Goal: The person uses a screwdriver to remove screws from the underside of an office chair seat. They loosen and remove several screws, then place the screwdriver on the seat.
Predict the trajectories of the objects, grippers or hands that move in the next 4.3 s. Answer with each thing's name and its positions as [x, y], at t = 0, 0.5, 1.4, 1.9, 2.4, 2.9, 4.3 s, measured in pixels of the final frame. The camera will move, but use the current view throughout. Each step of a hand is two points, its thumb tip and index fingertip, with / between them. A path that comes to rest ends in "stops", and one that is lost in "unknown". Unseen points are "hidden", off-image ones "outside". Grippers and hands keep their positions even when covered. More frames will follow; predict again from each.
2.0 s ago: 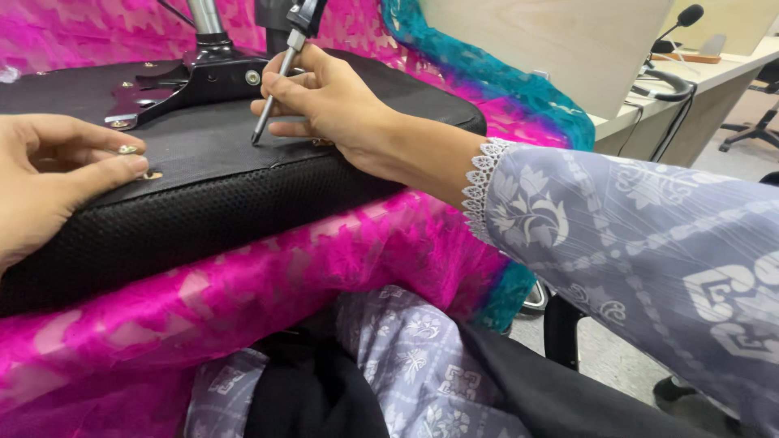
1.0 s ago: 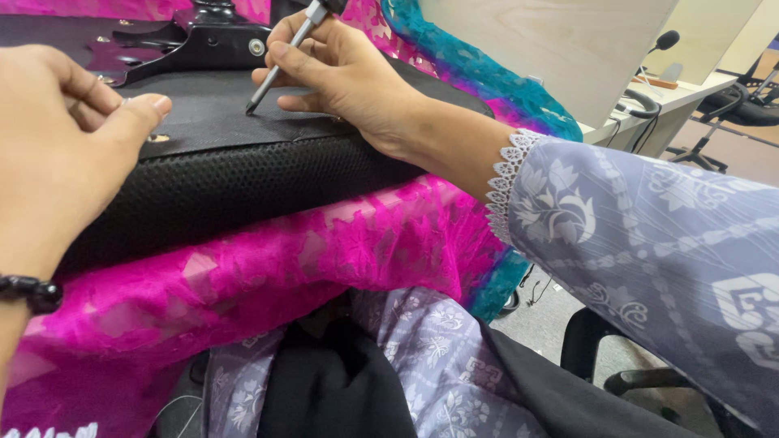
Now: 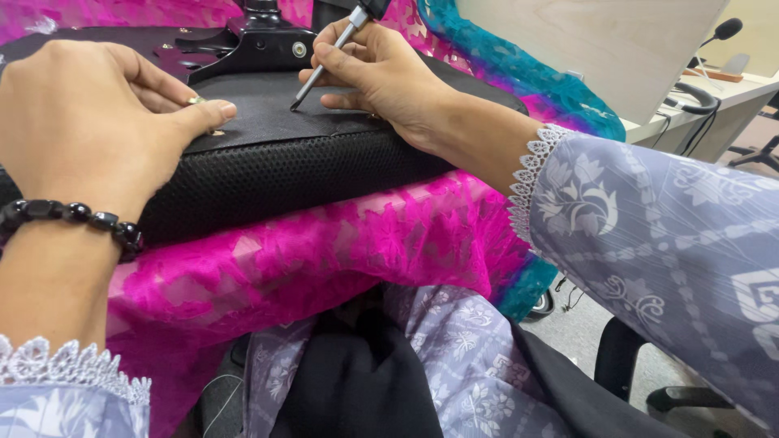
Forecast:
black-handled screwdriver: [362, 13] [363, 10] [361, 14] [370, 19] [364, 23] [373, 22] [405, 9]
long metal screw: [196, 103] [199, 105] [199, 106] [209, 105] [204, 105] [223, 113] [184, 106]
left hand: [221, 110]/[177, 103] [211, 129]/[206, 93] [211, 126]/[195, 108] [215, 121]/[210, 78] [213, 121]/[172, 107] [225, 136]/[222, 106] [188, 87]/[154, 99]
right hand: [318, 50]/[321, 49] [316, 47]/[317, 50] [318, 47]/[319, 48] [321, 48]/[318, 52] [319, 54]/[322, 57] [329, 54]/[326, 58] [382, 46]/[375, 62]

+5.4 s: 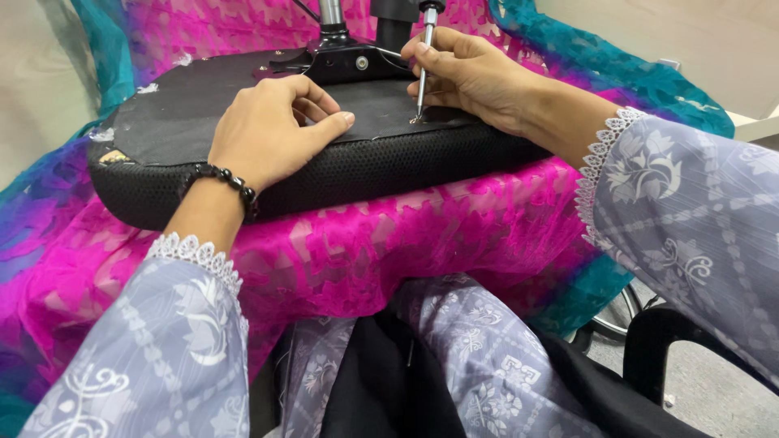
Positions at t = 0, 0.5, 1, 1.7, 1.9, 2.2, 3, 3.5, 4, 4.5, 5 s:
black-handled screwdriver: [431, 11] [418, 66] [421, 50] [418, 59] [422, 58] [425, 48] [433, 43] [432, 43] [435, 32] [440, 14] [438, 16]
left hand: [346, 122]/[326, 120] [348, 130]/[328, 127] [351, 130]/[331, 126] [339, 117]/[330, 127] [337, 126]/[336, 139] [358, 157]/[346, 131] [398, 332]/[409, 321] [409, 358]/[405, 349] [407, 355]/[406, 349] [402, 349]/[402, 339] [371, 73]/[348, 87]

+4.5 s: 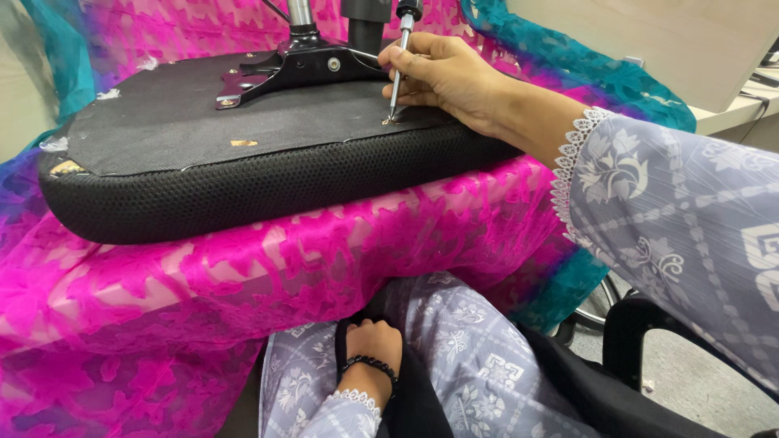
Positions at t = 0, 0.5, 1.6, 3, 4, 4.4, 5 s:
black-handled screwdriver: [409, 15] [407, 16] outside outside outside outside outside
long metal screw: hidden hidden [303, 69] hidden [262, 36] stops
left hand: [386, 353]/[386, 343] [337, 74]/[314, 89] [310, 80]/[288, 84] outside outside outside outside
right hand: [394, 52]/[383, 62] [395, 54]/[382, 64] [387, 40]/[376, 56] [123, 39]/[102, 26] outside outside outside

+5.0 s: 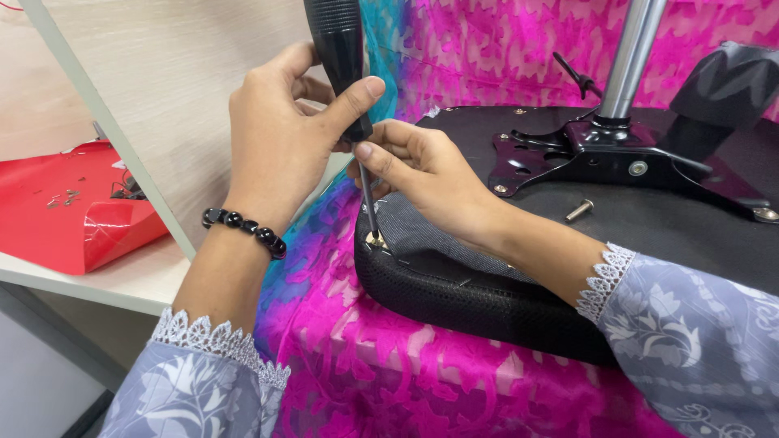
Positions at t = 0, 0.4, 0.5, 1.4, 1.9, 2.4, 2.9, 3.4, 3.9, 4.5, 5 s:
black-handled screwdriver: [355, 124] [358, 119] [359, 119] [358, 119] [361, 121] [362, 115] [364, 119] [357, 105] [348, 117] [359, 107] [352, 109]
left hand: [378, 84]/[354, 61] [389, 81]/[349, 65] [389, 82]/[350, 68] [360, 31]/[355, 3] [385, 40]/[324, 12] [368, 5]/outside [366, 33]/outside [361, 30]/outside [358, 19]/outside [380, 25]/outside [377, 12]/outside
right hand: [362, 149]/[348, 158] [367, 150]/[350, 166] [366, 151]/[350, 167] [360, 174]/[358, 165] [355, 169]/[349, 160] [351, 94]/[345, 102] [358, 94]/[341, 106] [354, 107]/[326, 106] [353, 115]/[331, 108] [344, 127]/[345, 100] [366, 120]/[342, 116]

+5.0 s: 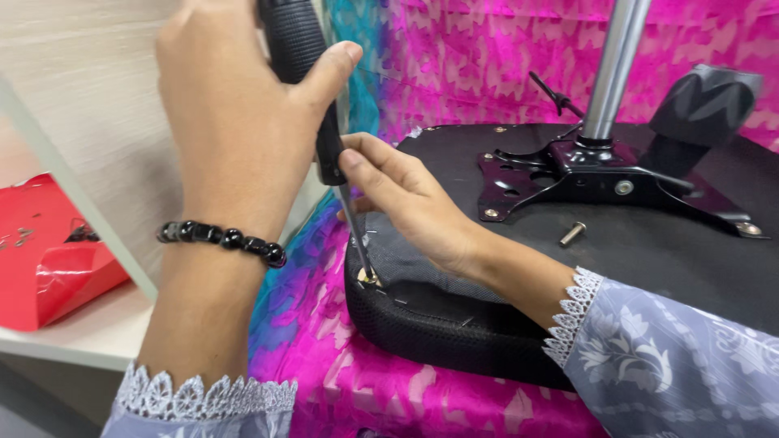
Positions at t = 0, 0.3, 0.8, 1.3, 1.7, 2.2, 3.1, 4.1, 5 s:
black-handled screwdriver: [329, 152] [333, 138] [342, 143] [340, 148] [335, 143] [344, 137] [358, 136] [354, 134] [362, 136]
left hand: [351, 53]/[295, 22] [358, 36]/[302, 1] [367, 67]/[311, 20] [364, 71]/[301, 6] [370, 59]/[299, 21] [369, 83]/outside [361, 95]/[330, 36] [355, 101]/[364, 85] [390, 123]/[347, 99]
right hand: [344, 162]/[317, 154] [351, 159]/[327, 150] [351, 149]/[335, 138] [354, 135]/[323, 135] [345, 137]/[333, 115] [342, 141]/[341, 100] [373, 126]/[338, 111] [373, 119]/[342, 118] [374, 102]/[361, 107]

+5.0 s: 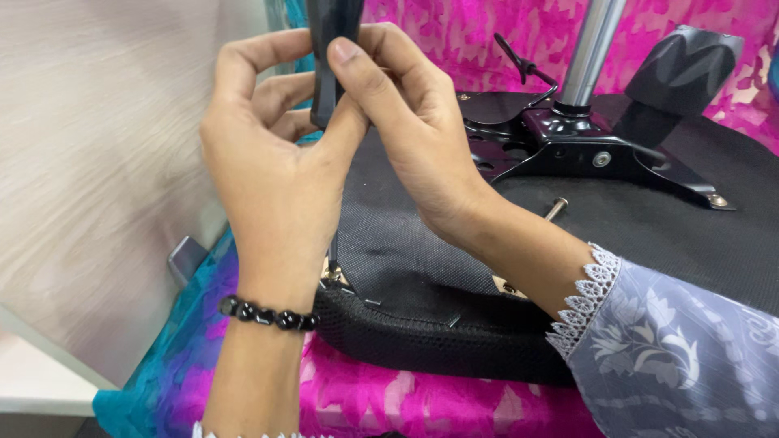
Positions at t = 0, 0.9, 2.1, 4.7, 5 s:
black-handled screwdriver: [329, 97] [317, 99] [313, 110] hidden [334, 26]
small metal screw: [332, 276] [331, 252] hidden hidden hidden
left hand: [368, 80]/[307, 44] [338, 249]/[285, 212] [338, 258]/[297, 238] [343, 223]/[339, 197] [350, 216]/[345, 188]
right hand: [345, 49]/[327, 59] [322, 61]/[299, 47] [295, 98]/[286, 114] unknown

